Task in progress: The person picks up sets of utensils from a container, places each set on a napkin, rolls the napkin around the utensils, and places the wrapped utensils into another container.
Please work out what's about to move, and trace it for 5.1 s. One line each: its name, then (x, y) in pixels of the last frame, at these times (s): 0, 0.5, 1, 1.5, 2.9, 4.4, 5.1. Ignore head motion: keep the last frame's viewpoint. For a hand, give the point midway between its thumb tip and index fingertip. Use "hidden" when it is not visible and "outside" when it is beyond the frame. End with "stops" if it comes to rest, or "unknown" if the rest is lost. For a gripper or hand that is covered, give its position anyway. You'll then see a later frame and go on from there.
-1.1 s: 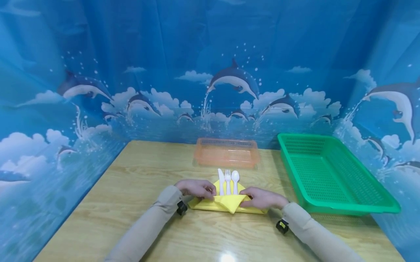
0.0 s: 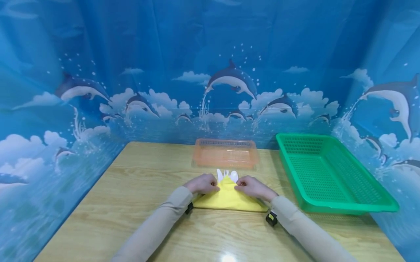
left hand: (215, 190) (215, 189) (227, 191) (235, 198) stops
right hand: (235, 190) (235, 188) (235, 188) (236, 186) (237, 203) (238, 199) (231, 187)

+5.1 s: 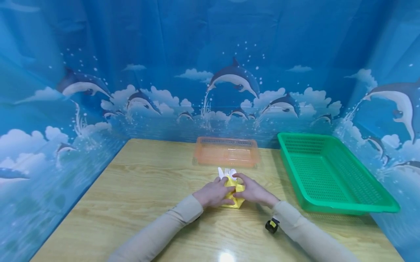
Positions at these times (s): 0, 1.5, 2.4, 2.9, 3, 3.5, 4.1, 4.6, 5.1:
yellow napkin: (235, 194) (224, 198) (223, 194) stops
left hand: (235, 197) (222, 197) (217, 203) (216, 204) (216, 203) (216, 203) (214, 203) (214, 204) (210, 204)
right hand: (232, 185) (222, 191) (221, 194) (220, 199) stops

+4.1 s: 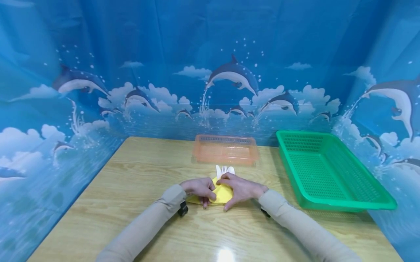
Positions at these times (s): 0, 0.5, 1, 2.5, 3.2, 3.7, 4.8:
yellow napkin: (222, 193) (222, 193) (220, 193) (216, 194) (217, 198) (216, 196) (212, 194)
left hand: (213, 201) (212, 202) (209, 202) (209, 198) (209, 200) (209, 201) (207, 193)
right hand: (219, 197) (218, 199) (218, 197) (215, 189) (213, 196) stops

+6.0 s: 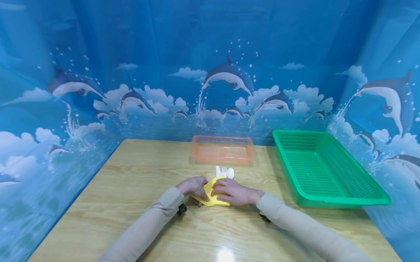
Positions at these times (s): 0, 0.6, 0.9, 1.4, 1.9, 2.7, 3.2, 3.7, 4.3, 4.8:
yellow napkin: (212, 194) (211, 193) (211, 193) (216, 194) (222, 193) (227, 195) (227, 195) (226, 192) stops
left hand: (208, 197) (208, 198) (208, 199) (212, 192) (218, 191) (224, 186) (221, 187) (222, 189) (217, 190) (222, 195)
right hand: (213, 198) (214, 198) (214, 199) (214, 198) (218, 198) (219, 200) (224, 192) (230, 200) stops

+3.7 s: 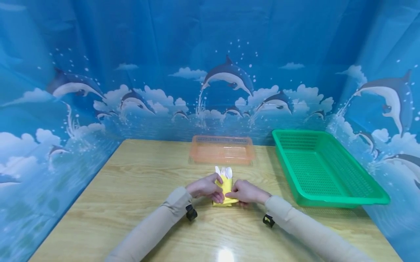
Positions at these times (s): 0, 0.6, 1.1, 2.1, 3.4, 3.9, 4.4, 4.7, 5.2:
yellow napkin: (226, 191) (224, 191) (224, 191) (223, 174) stops
white plastic knife, fork and spoon set: (224, 172) (224, 173) (225, 172) (222, 152) (219, 148) (219, 150) stops
left hand: (222, 189) (217, 190) (222, 195) (223, 179) (228, 177) (229, 179) stops
right hand: (230, 199) (231, 202) (231, 202) (230, 187) (230, 184) (230, 186) (230, 188) stops

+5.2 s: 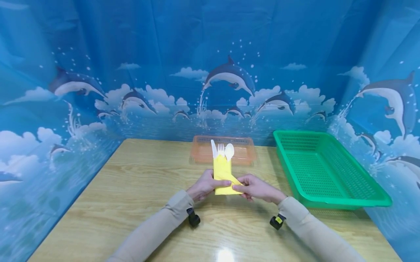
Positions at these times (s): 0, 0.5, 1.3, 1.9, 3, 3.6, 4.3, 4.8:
yellow napkin: (223, 175) (222, 167) (222, 167) (222, 167) (225, 165) stops
white plastic knife, fork and spoon set: (222, 151) (218, 146) (215, 145) (216, 146) (222, 141) stops
left hand: (230, 181) (229, 171) (228, 167) (229, 169) (226, 175) stops
right hand: (232, 191) (231, 182) (230, 176) (226, 178) (228, 168) (230, 157) stops

